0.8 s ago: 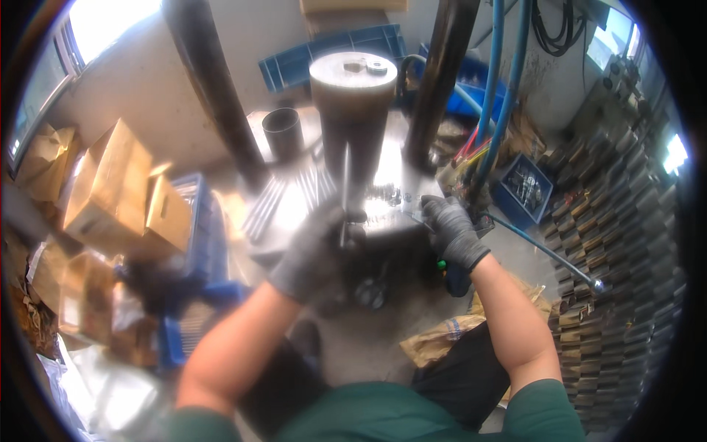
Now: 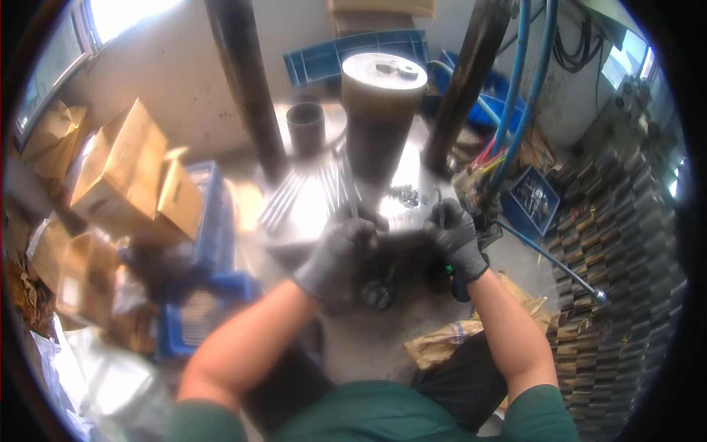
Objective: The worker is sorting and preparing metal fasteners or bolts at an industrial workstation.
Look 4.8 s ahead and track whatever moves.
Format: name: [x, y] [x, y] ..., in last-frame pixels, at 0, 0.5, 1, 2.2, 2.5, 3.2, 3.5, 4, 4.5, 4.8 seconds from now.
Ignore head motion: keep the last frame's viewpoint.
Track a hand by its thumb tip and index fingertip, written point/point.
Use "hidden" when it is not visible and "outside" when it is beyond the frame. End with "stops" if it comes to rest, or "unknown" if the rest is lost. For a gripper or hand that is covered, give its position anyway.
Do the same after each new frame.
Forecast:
long steel rod: [352, 201] [393, 210] [398, 214] [368, 202] [376, 200] [395, 220] [399, 231] [400, 239] [400, 244] [388, 234]
slim steel rod: [441, 212] [439, 229] [437, 231] [439, 241] [439, 243] [449, 232] [442, 244] [430, 256] [432, 261] [445, 245]
left hand: [378, 221]/[377, 213] [410, 242]/[405, 234] [407, 240]/[404, 233] [386, 221]/[383, 234] [380, 215]/[384, 217] [376, 229]/[382, 213] [383, 241]/[393, 225] [395, 232]/[402, 234] [390, 234]/[407, 240] [381, 225]/[402, 231]
right hand: [426, 228]/[432, 220] [417, 234]/[418, 224] [425, 235]/[418, 225] [437, 249]/[419, 226] [440, 245]/[429, 222] [452, 249]/[445, 220] [446, 264]/[432, 235] [438, 273]/[421, 244] [434, 272]/[421, 239] [447, 271]/[432, 255]

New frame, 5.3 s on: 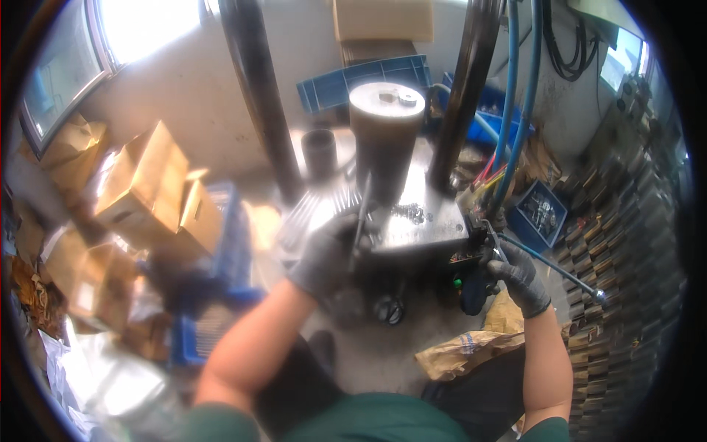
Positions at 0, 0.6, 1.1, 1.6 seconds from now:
long steel rod: [361, 221] [311, 195] hidden hidden
slim steel rod: [496, 244] [509, 281] stops
left hand: [357, 215]/[371, 205] [305, 204]/[302, 189] [311, 216]/[301, 200] [298, 239]/[286, 230]
right hand: [494, 265]/[488, 257] [505, 298]/[502, 289] [509, 305]/[507, 293] [512, 302]/[508, 292]

